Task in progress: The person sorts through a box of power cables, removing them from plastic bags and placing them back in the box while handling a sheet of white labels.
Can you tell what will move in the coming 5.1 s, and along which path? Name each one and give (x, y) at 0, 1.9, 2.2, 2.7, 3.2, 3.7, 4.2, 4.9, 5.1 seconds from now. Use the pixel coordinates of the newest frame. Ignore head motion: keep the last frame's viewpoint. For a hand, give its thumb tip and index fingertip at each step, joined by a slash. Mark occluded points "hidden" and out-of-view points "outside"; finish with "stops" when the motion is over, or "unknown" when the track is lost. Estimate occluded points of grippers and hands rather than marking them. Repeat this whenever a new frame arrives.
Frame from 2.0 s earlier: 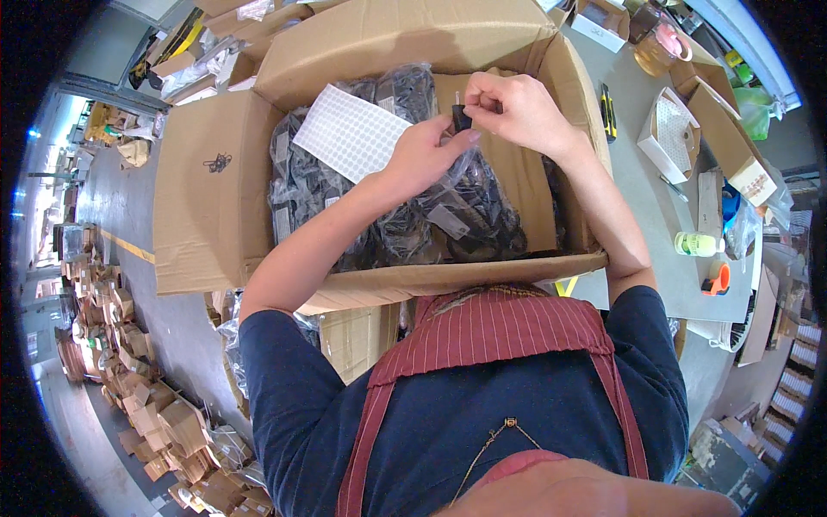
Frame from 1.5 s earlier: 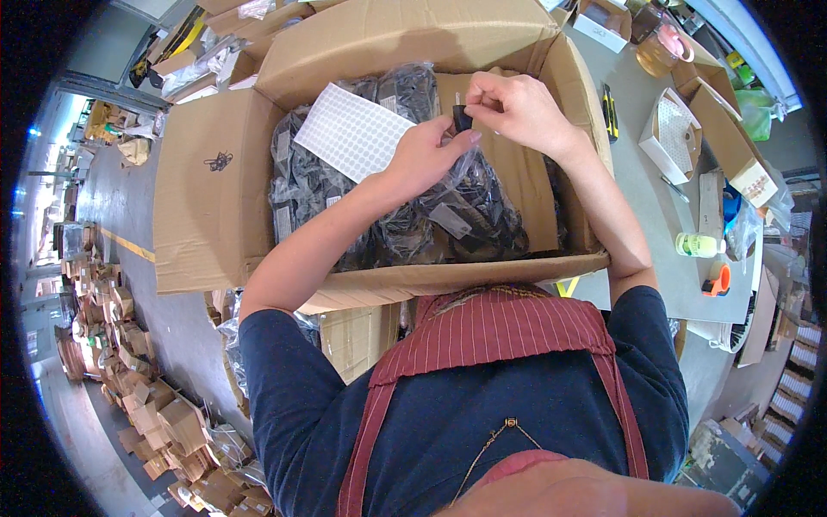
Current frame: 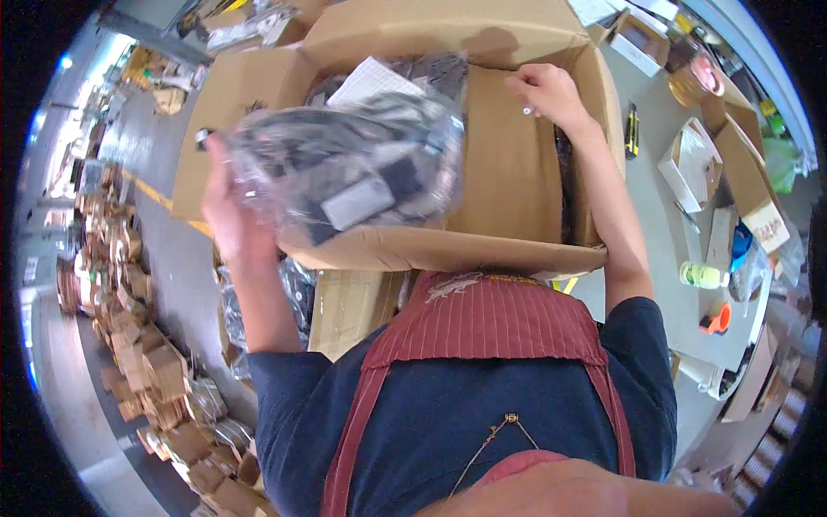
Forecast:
bagged black power cable: (439, 75) (439, 75) (444, 87) (446, 89) (475, 104) (461, 161) (462, 161) (469, 167) (473, 167)
small round white sticker: (527, 111) (526, 104) (514, 95) (515, 91) (523, 96) (523, 98) (529, 85) (543, 54) (556, 53)
left hand: (216, 140)/(250, 127) (449, 148)/(449, 131) (467, 155)/(472, 132) (487, 139)/(507, 119) (488, 55)/(494, 47) (495, 61)/(509, 74) (505, 52)/(531, 71) (507, 63)/(535, 107) (518, 71)/(548, 121)
right hand: (509, 81)/(519, 91) (520, 79)/(524, 88) (514, 84)/(514, 84) (518, 82)/(517, 80) (526, 80)/(526, 82) (527, 81)/(525, 84) (519, 80)/(516, 71) (556, 60)/(549, 28) (570, 60)/(566, 30)

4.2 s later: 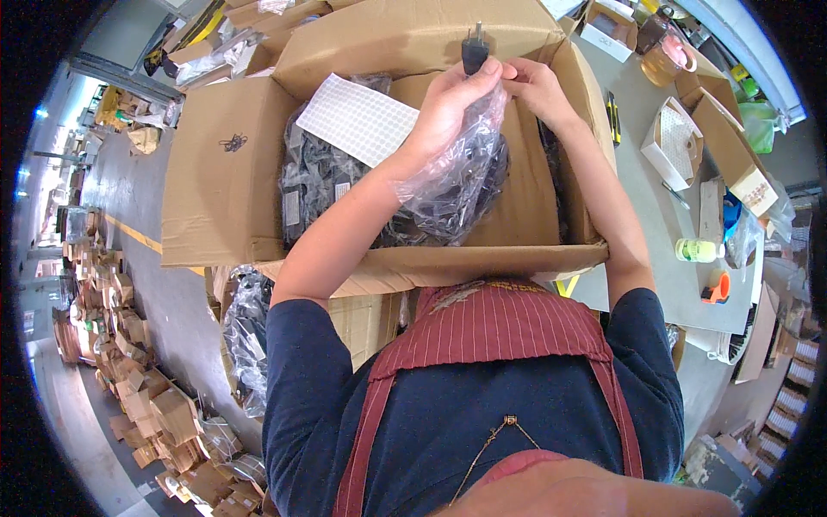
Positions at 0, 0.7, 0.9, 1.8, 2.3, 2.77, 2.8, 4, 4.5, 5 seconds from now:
bagged black power cable: (457, 177) (466, 184) (470, 184) (449, 187) stops
small round white sticker: (512, 90) (530, 59) (544, 58) (565, 55) (523, 70) (515, 69) (515, 69) (520, 69) (524, 71) (509, 73)
left hand: (491, 61)/(516, 76) (495, 72)/(525, 114) (507, 79)/(539, 127) (510, 92)/(513, 99) (518, 101)/(510, 105) (514, 99)/(509, 99) (513, 99)/(509, 95) (512, 99)/(499, 102) (505, 97)/(503, 95) (489, 80)/(501, 98)
right hand: (499, 85)/(495, 76) (543, 64)/(534, 33) (558, 64)/(552, 34) (579, 60)/(572, 33) (539, 72)/(533, 44) (530, 72)/(524, 45) (530, 72)/(524, 45) (534, 68)/(531, 42) (536, 70)/(529, 45) (527, 72)/(520, 46)

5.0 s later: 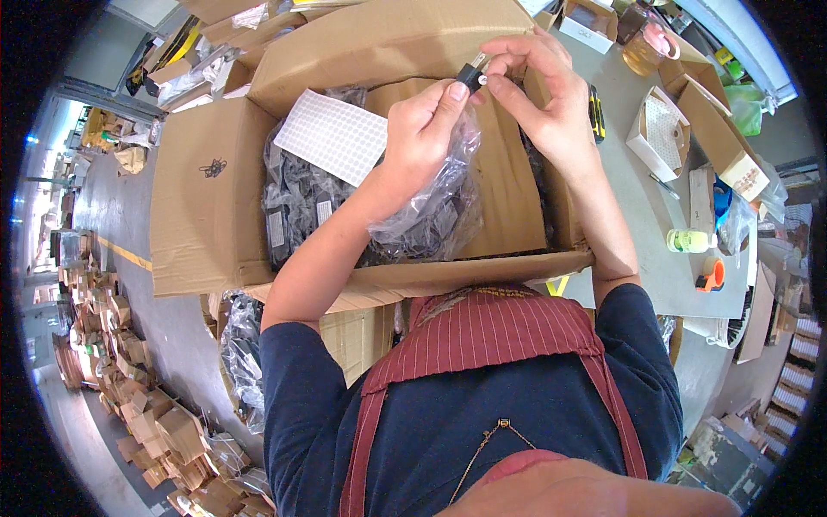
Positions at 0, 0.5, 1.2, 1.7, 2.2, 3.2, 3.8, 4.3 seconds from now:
bagged black power cable: (430, 204) (430, 204) (431, 204) (433, 203) (431, 201) (428, 202) (381, 286) (222, 373)
small round white sticker: (482, 80) (481, 82) (475, 78) hidden hidden (476, 76) (304, 105) (99, 371)
left hand: (461, 88)/(477, 105) (462, 87)/(480, 106) (464, 87)/(482, 103) (462, 85)/(480, 102) (455, 82)/(483, 103) (460, 81)/(487, 100) (267, 141)/(361, 154) (111, 380)/(115, 350)
right hand: (500, 77)/(492, 50) (498, 77)/(483, 52) (489, 79)/(475, 53) (485, 74)/(476, 51) (487, 68)/(493, 43) (462, 92)/(460, 92) (473, 90)/(470, 94) (467, 93)/(468, 96)

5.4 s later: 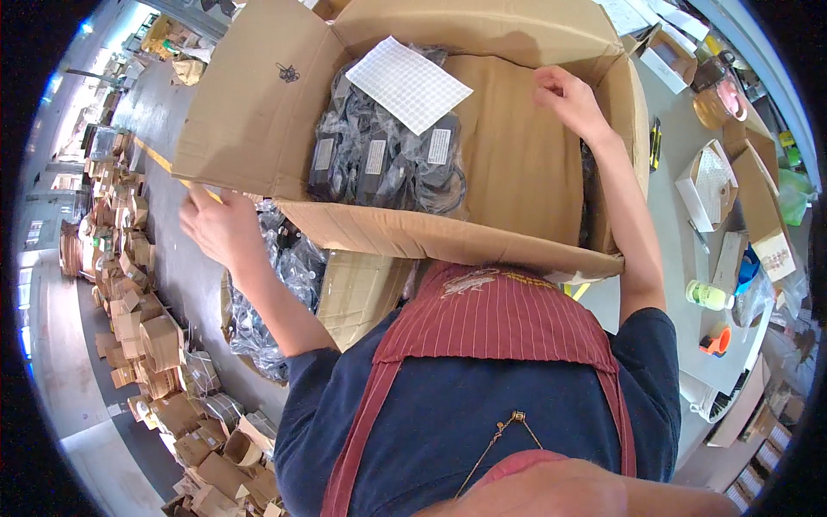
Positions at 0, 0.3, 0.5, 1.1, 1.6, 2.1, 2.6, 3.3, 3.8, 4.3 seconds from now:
white label sheet: (407, 84) (407, 84) (407, 84) (420, 89) (419, 74) (414, 74) (417, 82) (473, 137) (455, 156) (457, 146)
left hand: (225, 193)/(202, 183) (290, 94)/(268, 68) (369, 66)/(353, 44) (411, 66)/(404, 45) (400, 60)/(374, 50) (384, 68)/(366, 62) (384, 54)/(377, 54) (507, 85)/(526, 83) (500, 86)/(511, 66) (493, 68)/(497, 51)
right hand: (540, 90)/(537, 77) (543, 88)/(540, 73) (539, 91)/(535, 81) (546, 100)/(540, 91) (545, 102)/(537, 91) (541, 104)/(539, 99) (542, 104)/(537, 94) (515, 104)/(508, 99) (493, 134)/(484, 110) (481, 116)/(475, 116)

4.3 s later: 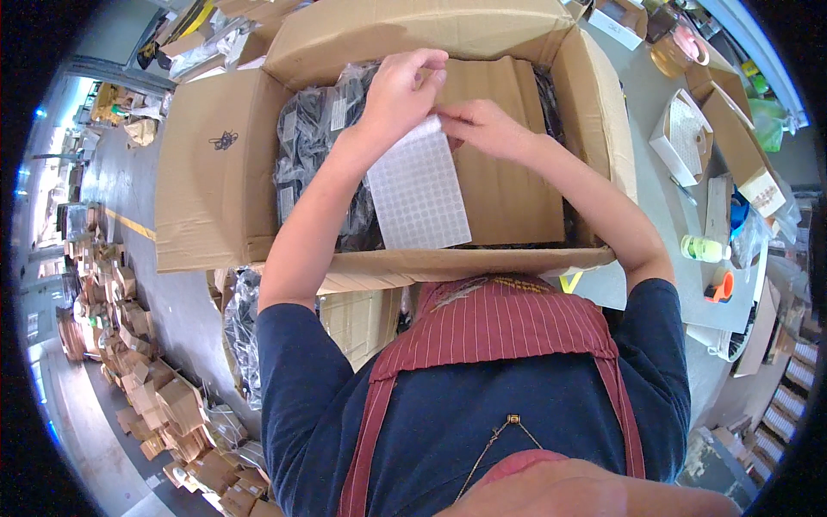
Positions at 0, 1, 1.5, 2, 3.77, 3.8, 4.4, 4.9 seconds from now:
white label sheet: (419, 184) (457, 136) (459, 130) (462, 145) (482, 153) (476, 154) (444, 139) (455, 143)
left hand: (440, 74)/(440, 54) (445, 71)/(435, 52) (438, 68)/(436, 55) (447, 76)/(434, 74) (442, 69)/(434, 79) (439, 68)/(431, 77) (445, 72)/(437, 67) (444, 63)/(426, 76)
right hand: (438, 128)/(432, 127) (486, 69)/(479, 48) (496, 72)/(482, 49) (479, 85)/(466, 59) (475, 89)/(469, 69) (475, 88)/(469, 69) (476, 93)/(463, 64) (471, 85)/(467, 70)

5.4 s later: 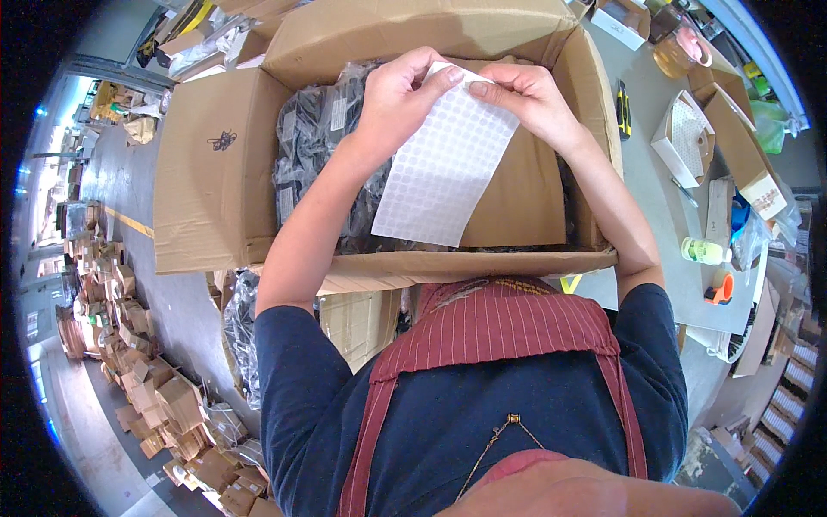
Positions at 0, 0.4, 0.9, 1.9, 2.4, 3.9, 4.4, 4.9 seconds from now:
white label sheet: (443, 158) (453, 164) (463, 164) (483, 167) (479, 166) (488, 165) (495, 160) (486, 166)
left hand: (460, 75)/(452, 78) (463, 81)/(445, 86) (460, 82)/(442, 86) (456, 84)/(453, 96) (453, 87)/(450, 94) (454, 83)/(457, 93) (452, 81)/(453, 91) (456, 93)/(448, 93)
right hand: (474, 91)/(469, 91) (474, 92)/(471, 76) (476, 91)/(480, 76) (485, 89)/(472, 76) (483, 89)/(473, 79) (484, 85)/(475, 76) (483, 84)/(477, 74) (482, 88)/(472, 61)

